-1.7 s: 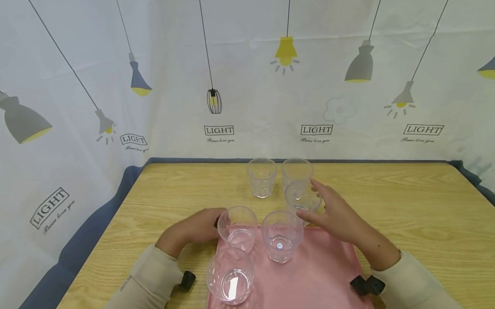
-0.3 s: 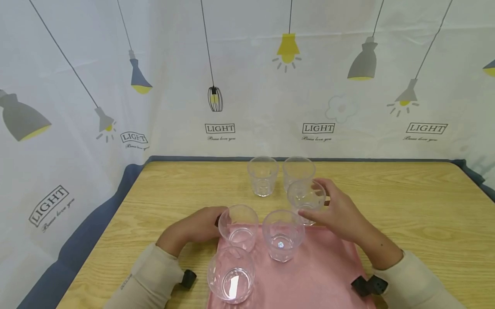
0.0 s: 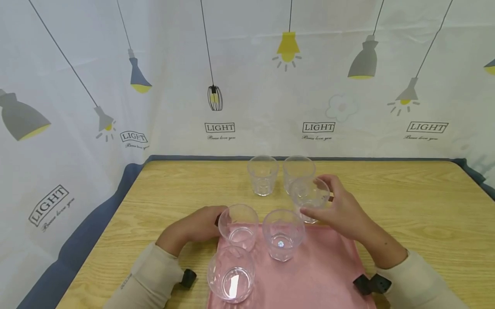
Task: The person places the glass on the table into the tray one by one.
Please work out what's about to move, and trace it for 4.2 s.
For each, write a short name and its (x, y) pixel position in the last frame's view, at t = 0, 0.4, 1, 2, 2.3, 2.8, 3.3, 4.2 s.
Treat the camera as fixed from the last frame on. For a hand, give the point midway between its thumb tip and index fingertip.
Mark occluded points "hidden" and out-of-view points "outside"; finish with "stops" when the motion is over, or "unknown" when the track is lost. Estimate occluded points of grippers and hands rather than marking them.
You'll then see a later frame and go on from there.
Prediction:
clear plastic glass: (309, 199) (311, 201) (314, 199) (322, 211) (326, 225) (326, 235) (326, 255) (295, 279)
right hand: (307, 193) (307, 194) (307, 188) (315, 201) (316, 216) (315, 229) (314, 251) (284, 275)

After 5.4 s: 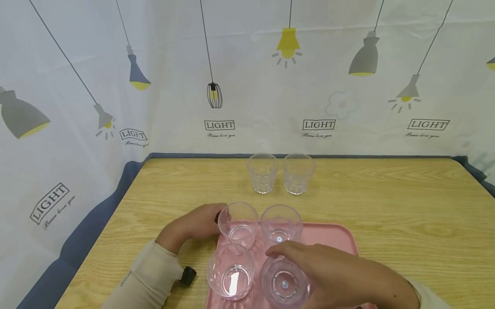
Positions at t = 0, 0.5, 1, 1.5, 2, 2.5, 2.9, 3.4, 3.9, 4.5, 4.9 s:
right hand: (273, 277) (273, 278) (270, 277) (274, 274) (279, 263) (281, 242) (289, 211) (298, 174) (299, 165) stops

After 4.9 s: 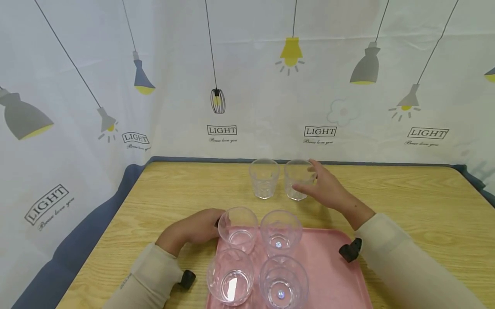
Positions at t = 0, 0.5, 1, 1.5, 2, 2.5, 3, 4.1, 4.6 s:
clear plastic glass: (299, 179) (301, 180) (303, 184) (309, 193) (322, 204) (326, 215) (329, 223) (329, 232) (329, 234)
right hand: (300, 171) (300, 171) (302, 177) (307, 187) (318, 198) (321, 210) (325, 218) (321, 225) (321, 228)

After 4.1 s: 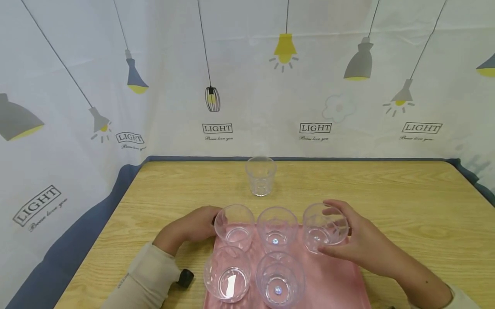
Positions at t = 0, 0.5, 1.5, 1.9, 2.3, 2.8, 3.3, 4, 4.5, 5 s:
right hand: (316, 221) (317, 224) (317, 224) (317, 224) (316, 222) (317, 213) (309, 194) (293, 177) (281, 173) (277, 165)

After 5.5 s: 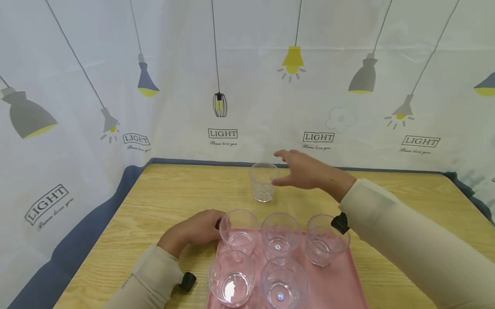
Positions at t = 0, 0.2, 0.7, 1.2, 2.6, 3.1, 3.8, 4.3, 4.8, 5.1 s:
clear plastic glass: (264, 182) (264, 182) (264, 182) (264, 182) (267, 184) (270, 181) (290, 169) (314, 171) (334, 199) (341, 226)

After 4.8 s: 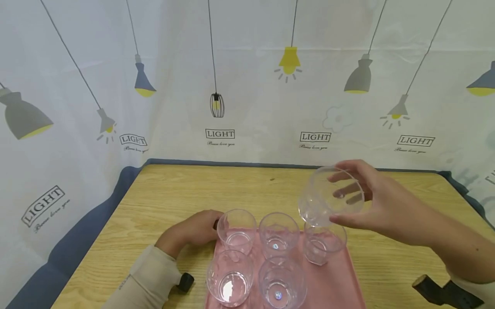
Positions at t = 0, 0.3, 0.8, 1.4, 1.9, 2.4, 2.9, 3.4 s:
clear plastic glass: (329, 197) (337, 225) (344, 252) (346, 264) (345, 274) (339, 283) (336, 285) hidden
right hand: (325, 191) (333, 218) (336, 244) (340, 256) (341, 263) (332, 268) (332, 272) unknown

